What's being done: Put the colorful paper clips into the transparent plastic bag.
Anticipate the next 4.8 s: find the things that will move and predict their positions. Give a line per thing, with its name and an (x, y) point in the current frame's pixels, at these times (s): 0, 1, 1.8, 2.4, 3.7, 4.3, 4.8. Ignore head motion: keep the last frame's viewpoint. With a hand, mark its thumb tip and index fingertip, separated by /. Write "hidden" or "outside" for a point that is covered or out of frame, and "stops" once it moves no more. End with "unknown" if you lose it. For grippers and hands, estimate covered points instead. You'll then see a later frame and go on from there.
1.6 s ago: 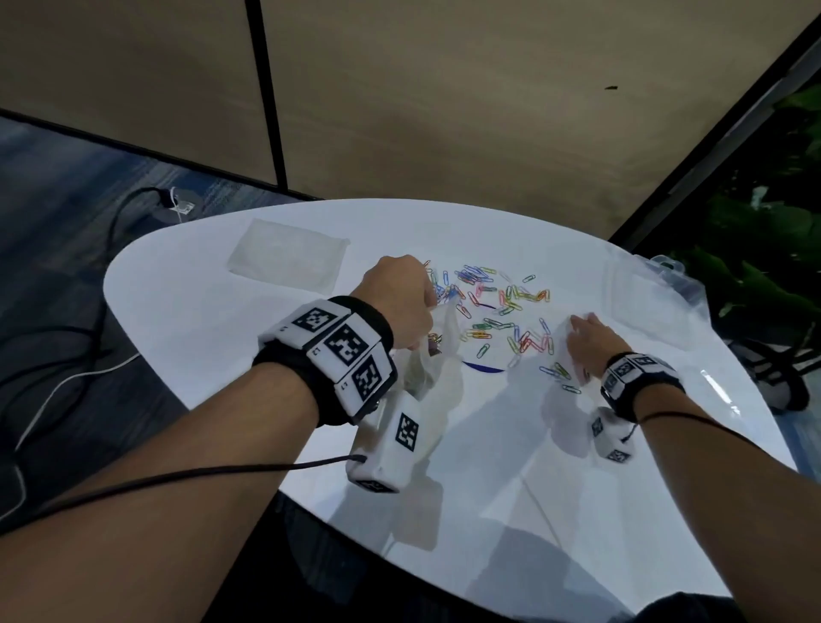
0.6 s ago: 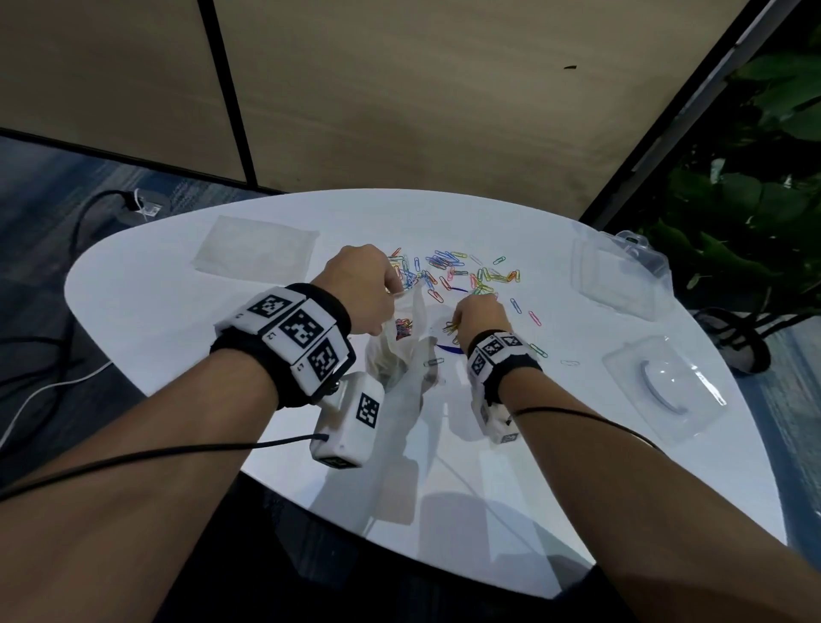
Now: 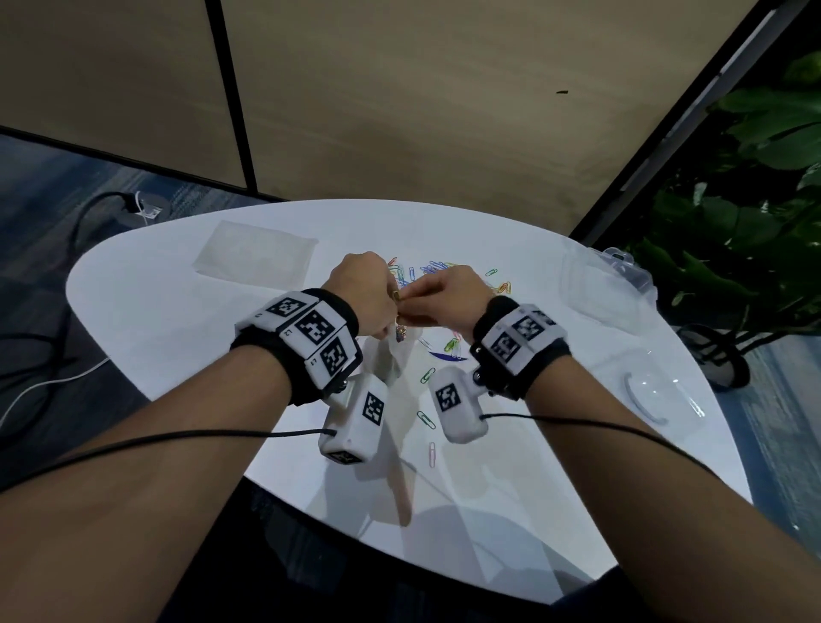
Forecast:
transparent plastic bag: (395, 349) (385, 348) (387, 347) (377, 340) (305, 310) (306, 326) (289, 322)
colorful paper clips: (443, 276) (436, 289) (432, 295) (407, 307) (392, 293) (383, 277) (309, 296)
left hand: (379, 302)/(397, 312) (363, 298)/(385, 298) (368, 297)/(385, 298) (357, 291)/(368, 287) (283, 280)/(306, 276) (311, 277)/(322, 281) (284, 273)/(303, 269)
right hand: (398, 309)/(398, 303) (446, 310)/(477, 286) (455, 306)/(458, 303) (374, 302)/(372, 300) (428, 298)/(430, 299) (314, 297)/(309, 295) (321, 289)/(294, 294)

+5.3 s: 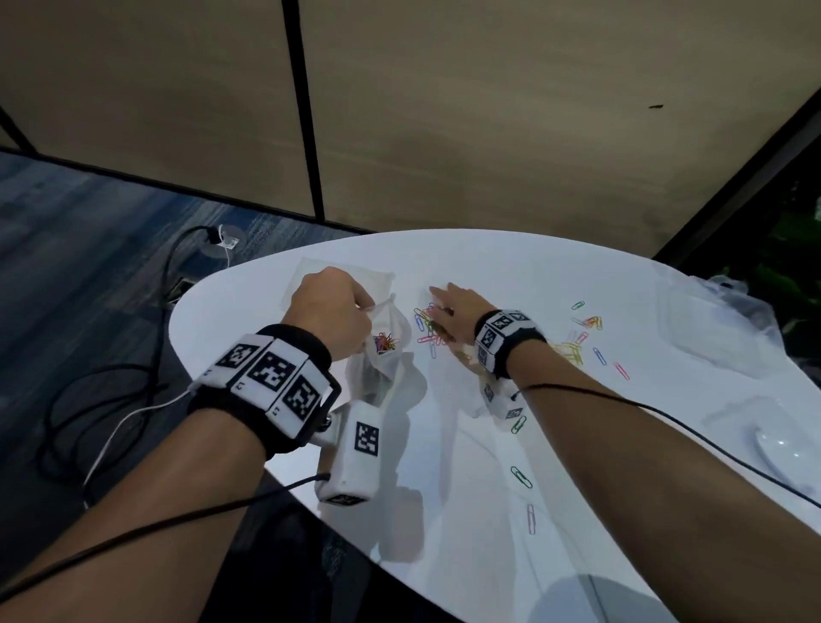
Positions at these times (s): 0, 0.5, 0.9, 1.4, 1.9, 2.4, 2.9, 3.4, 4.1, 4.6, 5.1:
transparent plastic bag: (378, 353) (382, 354) (388, 353) (375, 368) (375, 367) (366, 357) (360, 360) (378, 363) (402, 388) (431, 402) (423, 399)
colorful paper clips: (434, 331) (464, 351) (433, 318) (558, 352) (558, 352) (558, 352) (558, 352) (492, 363) (594, 377) stops
left hand: (353, 315)/(372, 310) (359, 319)/(378, 313) (365, 320)/(387, 322) (363, 319)/(381, 317) (362, 327)/(380, 316) (330, 322)/(351, 313) (330, 328)/(347, 318) (355, 343)/(375, 328) (397, 343)/(414, 339) (413, 367)/(429, 357) (401, 371)/(422, 355)
right hand: (428, 311)/(434, 293) (469, 338)/(459, 340) (422, 311)/(418, 306) (389, 329)/(383, 330) (388, 343)/(385, 332) (462, 295)/(427, 290) (425, 388)/(418, 347) (497, 355)/(487, 356) (413, 362)/(406, 350) (505, 380)/(486, 370) (495, 453)/(527, 436)

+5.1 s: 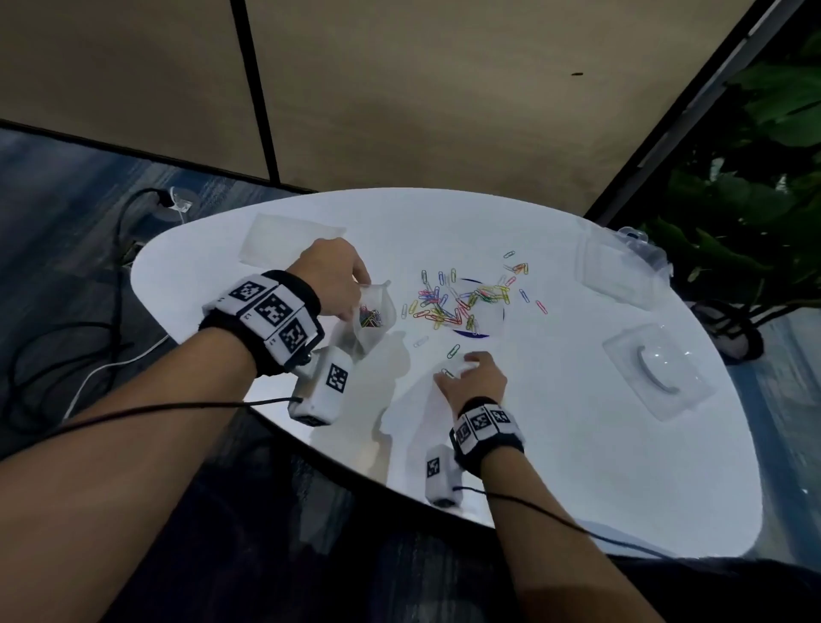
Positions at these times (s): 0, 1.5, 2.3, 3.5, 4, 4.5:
transparent plastic bag: (367, 324) (371, 308) (355, 296) (367, 299) (382, 298) (380, 294)
colorful paper clips: (455, 306) (390, 260) (429, 305) (441, 305) (452, 294) (452, 294)
left hand: (347, 300)/(365, 289) (360, 267)/(377, 271) (329, 258)/(346, 261) (344, 267)/(362, 270) (374, 261)/(386, 263) (366, 259)/(385, 260)
right hand: (433, 374)/(461, 361) (387, 266)/(388, 262) (435, 274)/(444, 260) (431, 295)/(434, 300) (420, 267)/(403, 259) (486, 270)/(497, 265)

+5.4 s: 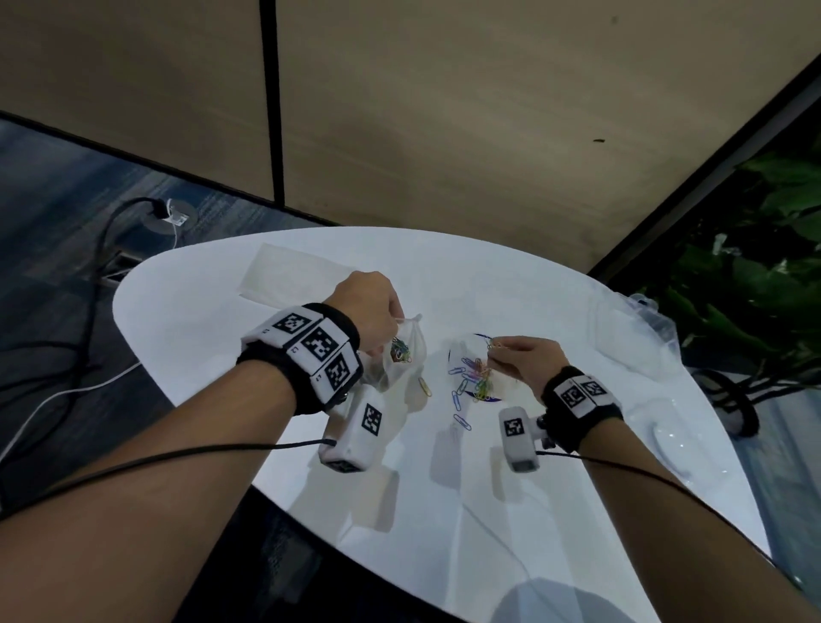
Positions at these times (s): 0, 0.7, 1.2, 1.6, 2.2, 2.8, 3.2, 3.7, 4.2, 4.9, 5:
transparent plastic bag: (396, 360) (393, 367) (391, 357) (389, 357) (386, 359) (381, 364) (374, 369) (381, 358) (385, 359) (389, 363) (391, 363)
colorful paper clips: (477, 375) (412, 342) (478, 379) (463, 388) (472, 393) (398, 328) (432, 367) (464, 404) (459, 414) (450, 429) (452, 425)
left hand: (384, 315)/(399, 322) (396, 325)/(408, 329) (378, 313)/(392, 318) (374, 321)/(393, 322) (367, 337)/(385, 326) (379, 324)/(391, 325) (379, 321)/(392, 323) (366, 317)/(383, 319) (367, 326)/(385, 325) stops
right hand: (490, 355)/(492, 348) (408, 343)/(385, 343) (535, 379)/(545, 370) (471, 361)/(467, 337) (480, 378)/(473, 375) (396, 338)/(390, 328) (397, 348)/(373, 354) (452, 348)/(459, 329) (448, 410)/(452, 371) (459, 425)/(453, 429) (460, 411)/(453, 413)

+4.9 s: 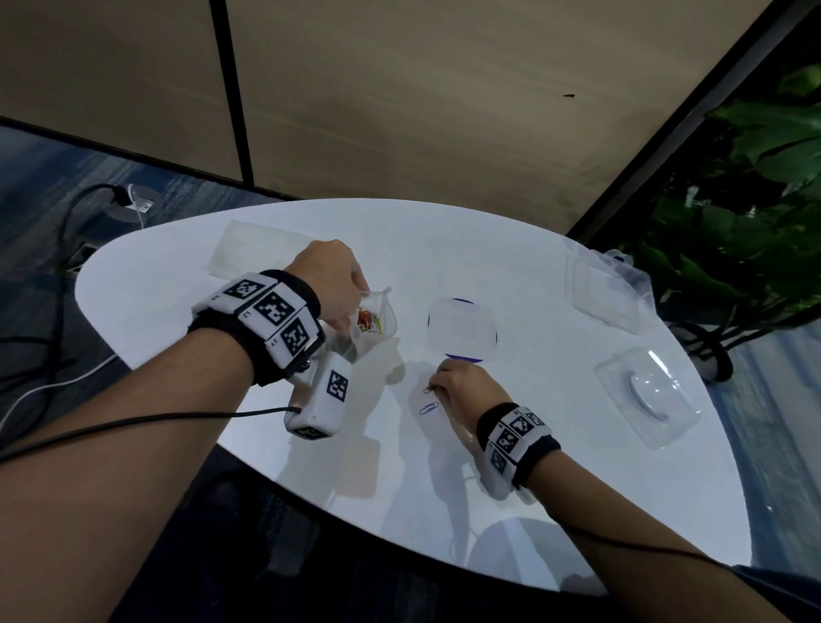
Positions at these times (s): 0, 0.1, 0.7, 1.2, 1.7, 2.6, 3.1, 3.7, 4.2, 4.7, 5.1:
transparent plastic bag: (364, 329) (366, 328) (374, 342) (379, 358) (373, 359) (377, 419) (369, 408) (370, 407) (364, 413) (380, 402) (381, 404)
colorful paper clips: (432, 392) (434, 388) (440, 398) (440, 398) (440, 398) (448, 408) (452, 413) (391, 384) (442, 434) stops
left hand: (348, 297)/(367, 298) (346, 295)/(367, 297) (360, 301)/(383, 306) (372, 310)/(395, 316) (360, 331)/(378, 332) (376, 409)/(391, 405) (365, 381)/(377, 378) (376, 371)/(387, 367) (370, 369)/(388, 364) (369, 368)/(383, 365) (365, 367)/(381, 365)
right hand: (441, 389)/(436, 393) (441, 374)/(435, 377) (397, 318)/(383, 313) (396, 334)/(383, 339) (490, 345)/(475, 332) (455, 424)/(442, 419) (457, 399)/(459, 393) (396, 386)/(393, 379) (398, 386)/(387, 391) (459, 413)/(457, 406) (459, 406)/(449, 410)

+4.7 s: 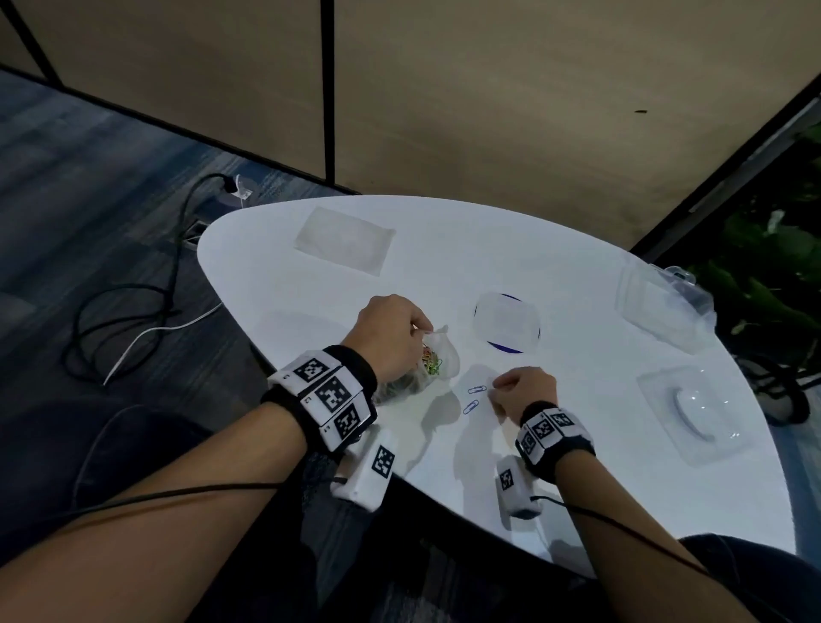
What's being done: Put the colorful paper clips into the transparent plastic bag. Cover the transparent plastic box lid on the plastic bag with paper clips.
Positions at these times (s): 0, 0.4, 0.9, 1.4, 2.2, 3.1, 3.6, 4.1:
transparent plastic bag: (423, 365) (423, 366) (417, 368) (423, 369) (412, 376) (422, 378) (457, 346) (457, 346)
colorful paper clips: (475, 398) (475, 398) (470, 409) (472, 418) (427, 360) (420, 387) (431, 375) (431, 375)
left hand: (418, 327)/(430, 328) (415, 326)/(428, 328) (410, 328)/(422, 328) (416, 330)/(429, 332) (420, 330)/(433, 334) (458, 337)/(453, 338) (413, 288)/(416, 283) (382, 273)/(379, 260)
right hand: (493, 394)/(492, 387) (494, 387)/(484, 390) (475, 403)/(474, 411) (481, 424)/(479, 431) (430, 366)/(430, 367) (453, 352)/(452, 361) (516, 329)/(513, 331) (613, 343)/(625, 326)

